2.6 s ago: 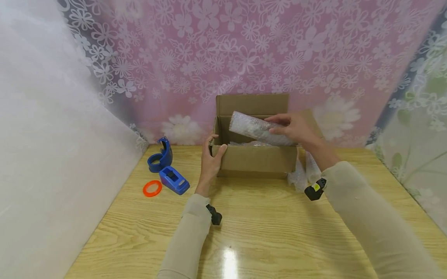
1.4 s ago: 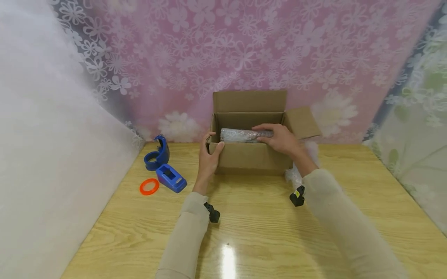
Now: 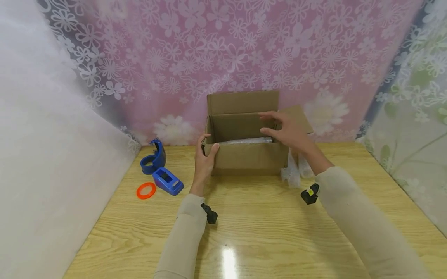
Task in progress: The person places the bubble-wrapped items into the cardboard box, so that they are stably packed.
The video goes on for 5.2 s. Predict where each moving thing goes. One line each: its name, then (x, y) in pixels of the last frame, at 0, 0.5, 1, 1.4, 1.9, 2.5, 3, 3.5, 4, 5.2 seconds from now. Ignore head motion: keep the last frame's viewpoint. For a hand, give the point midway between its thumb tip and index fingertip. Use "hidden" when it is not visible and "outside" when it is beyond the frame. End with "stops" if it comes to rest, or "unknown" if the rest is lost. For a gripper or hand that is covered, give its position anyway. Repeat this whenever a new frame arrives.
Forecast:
bubble-wrapped pink and teal bottle: (305, 163) (305, 163) (305, 163) (305, 163) (305, 163) (302, 161) (320, 145) (331, 123) (322, 103) (261, 118)
right hand: (264, 122) (299, 115) (321, 126) (317, 140) (312, 153) (311, 156) (326, 144) (339, 123) (330, 104) (274, 119)

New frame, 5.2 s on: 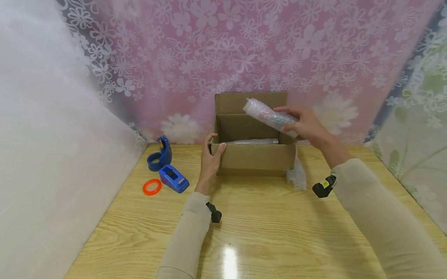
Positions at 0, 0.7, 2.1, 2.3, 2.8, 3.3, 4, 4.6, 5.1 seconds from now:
bubble-wrapped pink and teal bottle: (271, 118) (253, 129) (252, 133) (251, 136) stops
right hand: (282, 120) (266, 132) (264, 135) (264, 132) (266, 128) (281, 114) (327, 117) (319, 153) (305, 161)

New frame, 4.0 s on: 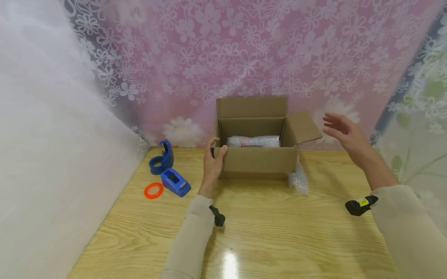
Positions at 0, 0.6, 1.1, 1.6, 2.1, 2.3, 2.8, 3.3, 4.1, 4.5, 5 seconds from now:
bubble-wrapped pale blue tube: (299, 179) (299, 179) (299, 179) (300, 183) (306, 179) (314, 174) (339, 156) (346, 138) (313, 114) (284, 114) (261, 120)
right hand: (328, 121) (321, 157) (306, 166) (301, 167) (307, 166) (316, 162) (339, 147) (349, 132) (318, 109) (289, 108) (268, 118)

